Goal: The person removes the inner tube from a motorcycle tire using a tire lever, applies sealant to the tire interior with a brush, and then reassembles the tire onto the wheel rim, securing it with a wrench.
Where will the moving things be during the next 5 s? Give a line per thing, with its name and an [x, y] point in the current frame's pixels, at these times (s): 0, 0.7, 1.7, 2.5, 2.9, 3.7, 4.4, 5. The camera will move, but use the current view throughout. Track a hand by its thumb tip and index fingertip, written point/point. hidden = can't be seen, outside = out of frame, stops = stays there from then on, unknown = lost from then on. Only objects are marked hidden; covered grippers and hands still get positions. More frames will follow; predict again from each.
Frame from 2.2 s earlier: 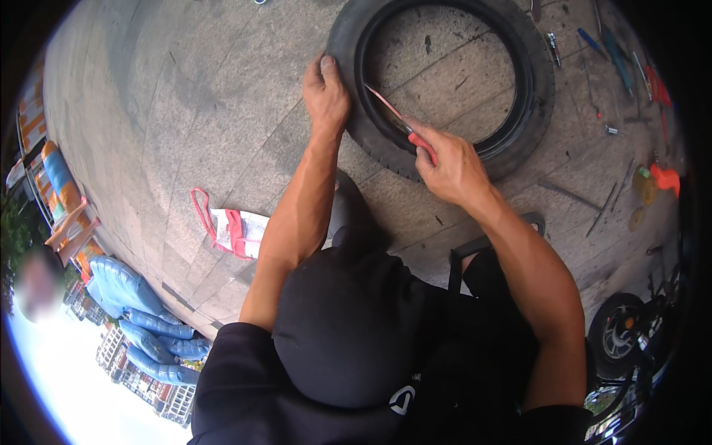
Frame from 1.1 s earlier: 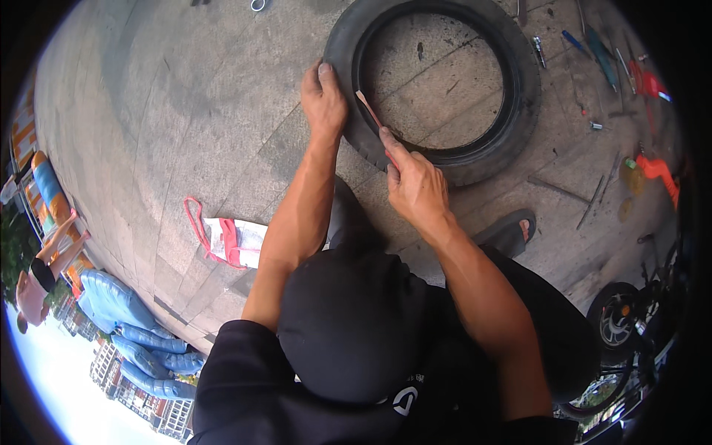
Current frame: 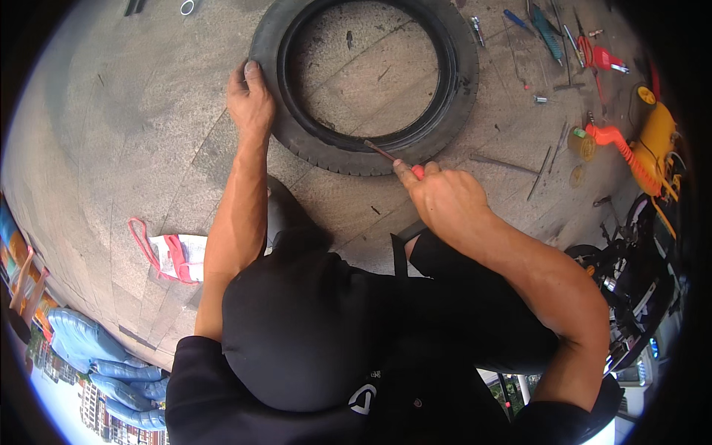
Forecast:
black rubber tire: [364, 69] [365, 70] [363, 67] hidden outside [369, 60] [378, 69] [378, 69]
red-handled screwdriver: [407, 167] [465, 170] [511, 146] [523, 214] [496, 220] [499, 232] stops
right hand: [427, 183]/[407, 162] [477, 181]/[464, 154] [509, 145]/[503, 129] [505, 216]/[519, 211] [483, 225]/[500, 219] [544, 124]/[548, 118] [540, 112]/[543, 104] [571, 49]/[575, 47]

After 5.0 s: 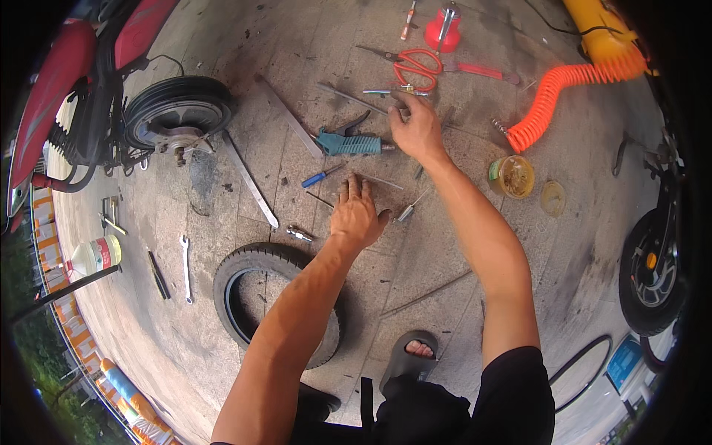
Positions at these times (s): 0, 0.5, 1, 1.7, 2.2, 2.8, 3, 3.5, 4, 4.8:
red oil can with long spout: [444, 31] [444, 31] [444, 31] [443, 32] [447, 43] [321, 259] [250, 285] [240, 358] [264, 366] [269, 369]
white and orange toothbrush: [408, 20] hidden hidden [438, 2] [438, 7] [300, 233] [208, 284] [299, 263] [281, 303] [276, 311]
left hand: [385, 217]/[361, 180] [394, 211]/[377, 185] [390, 212]/[373, 185] [384, 220]/[369, 189] [388, 218]/[372, 187] [341, 290]/[292, 250] [269, 289]/[214, 259] [239, 361]/[221, 339] [264, 372]/[250, 346] [272, 373]/[262, 351]

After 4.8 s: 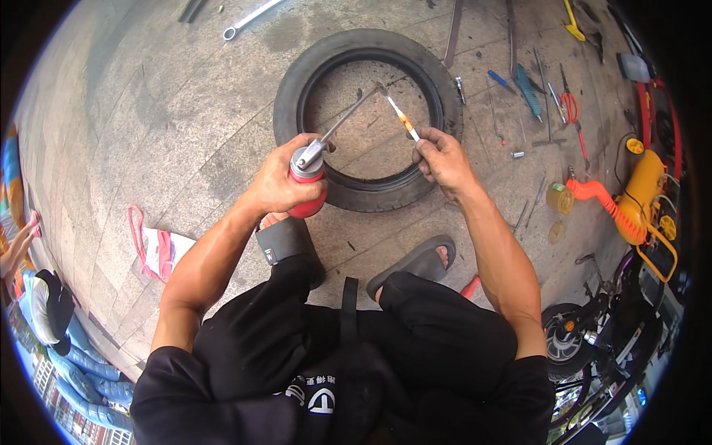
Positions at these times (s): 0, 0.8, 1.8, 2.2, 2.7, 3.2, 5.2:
red oil can with long spout: [308, 178] [311, 180] [309, 176] [220, 136] [212, 134] stops
white and orange toothbrush: [404, 119] [401, 117] [401, 119] [365, 87] [320, 120] [358, 191] [383, 62]
left hand: [322, 185]/[326, 148] [325, 186]/[328, 153] [329, 178]/[327, 143] [233, 132]/[211, 111] [225, 142]/[199, 131] [288, 204]/[285, 204] [333, 214]/[328, 215]
right hand: [417, 141]/[410, 135] [417, 140]/[410, 135] [417, 139]/[410, 132] [370, 116]/[373, 105] [326, 150]/[328, 138] [384, 209]/[377, 196] [423, 72]/[414, 61]

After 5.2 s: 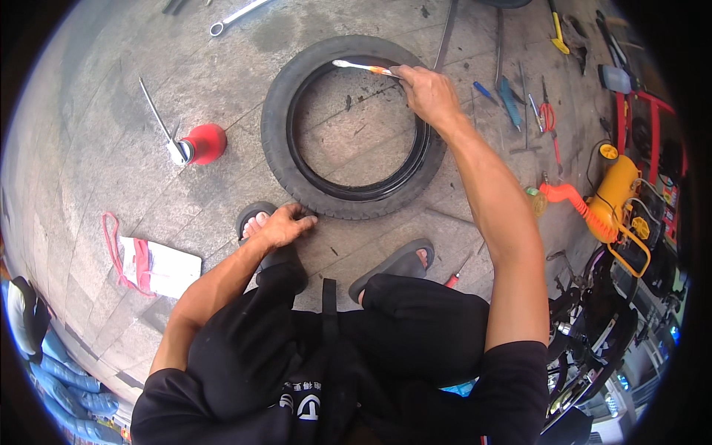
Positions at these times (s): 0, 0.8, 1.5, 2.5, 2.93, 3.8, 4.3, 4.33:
black rubber tire: [355, 127] [355, 127] [355, 125] [467, 85] [370, 106] [371, 101] stops
white and orange toothbrush: [374, 69] [333, 99] [304, 169] [560, 142] [435, 108] [356, 63] [318, 119] [319, 124]
left hand: [316, 220]/[309, 220] [315, 223]/[310, 220] [268, 176]/[268, 155] [333, 142]/[344, 68] [296, 179]/[263, 129] [304, 135]/[298, 132] stops
right hand: [413, 82]/[405, 70] [323, 121]/[323, 124] [316, 205]/[325, 214] [550, 162]/[544, 151] [448, 140]/[442, 125] [349, 88]/[354, 69] [331, 149]/[324, 125] [336, 155]/[327, 130]

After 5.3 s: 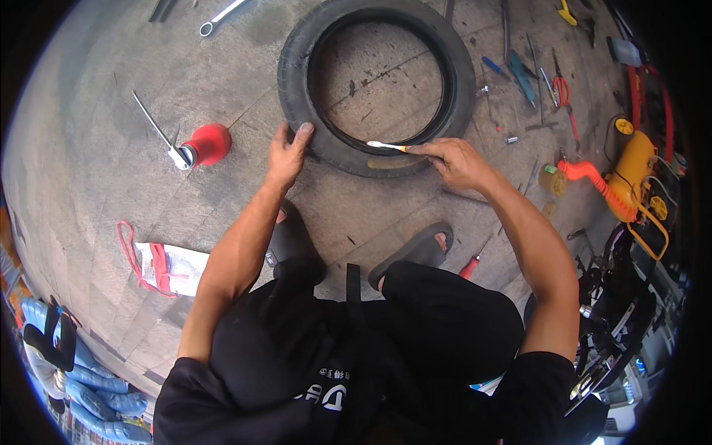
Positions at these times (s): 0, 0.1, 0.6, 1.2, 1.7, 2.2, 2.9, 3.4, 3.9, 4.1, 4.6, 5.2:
white and orange toothbrush: [400, 148] [414, 139] [466, 123] [449, 31] [466, 74] [449, 58] [373, 29] [434, 33] [345, 67] [332, 94] [390, 160] [451, 141]
right hand: [439, 162]/[413, 147] [446, 163]/[421, 146] [503, 132]/[479, 121] [488, 52]/[465, 37] [484, 103]/[476, 84] [460, 85]/[456, 66] [408, 41]/[390, 28] [457, 52]/[446, 35] [361, 94]/[357, 76] [351, 119]/[345, 102] [423, 174]/[406, 159] [478, 152]/[464, 138]

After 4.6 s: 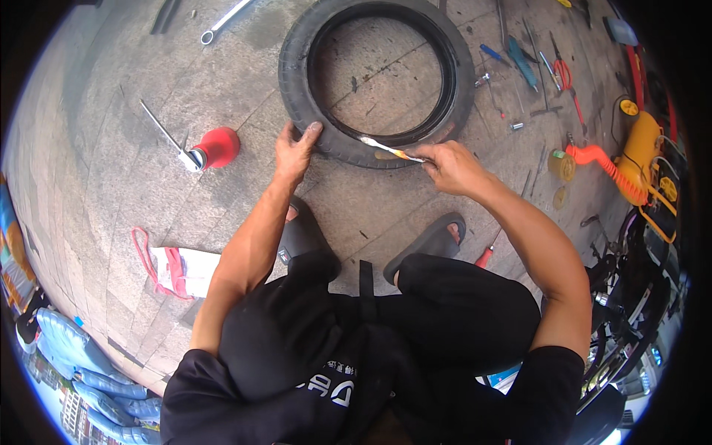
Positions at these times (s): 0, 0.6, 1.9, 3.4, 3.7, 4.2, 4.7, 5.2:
black rubber tire: [376, 76] [377, 75] [377, 74] [348, 77] [346, 75] [366, 78] [370, 82] [369, 84]
red-handled screwdriver: [487, 253] [487, 253] [487, 253] [487, 253] [501, 256] [402, 144] [394, 123] [382, 117]
white and orange toothbrush: [397, 152] [456, 130] [389, 123] [497, 161] stops
left hand: [319, 125]/[309, 119] [318, 126]/[309, 119] [314, 127]/[306, 121] [269, 124]/[272, 118] [260, 113]/[265, 107] [270, 115]/[283, 111] [275, 120]/[293, 124] [279, 118]/[294, 128]
right hand: [430, 165]/[412, 151] [484, 140]/[468, 127] [424, 145]/[414, 125] [495, 230]/[503, 229] [481, 256]/[488, 253] [402, 171]/[386, 138] [396, 156]/[378, 143] [381, 143]/[363, 133]

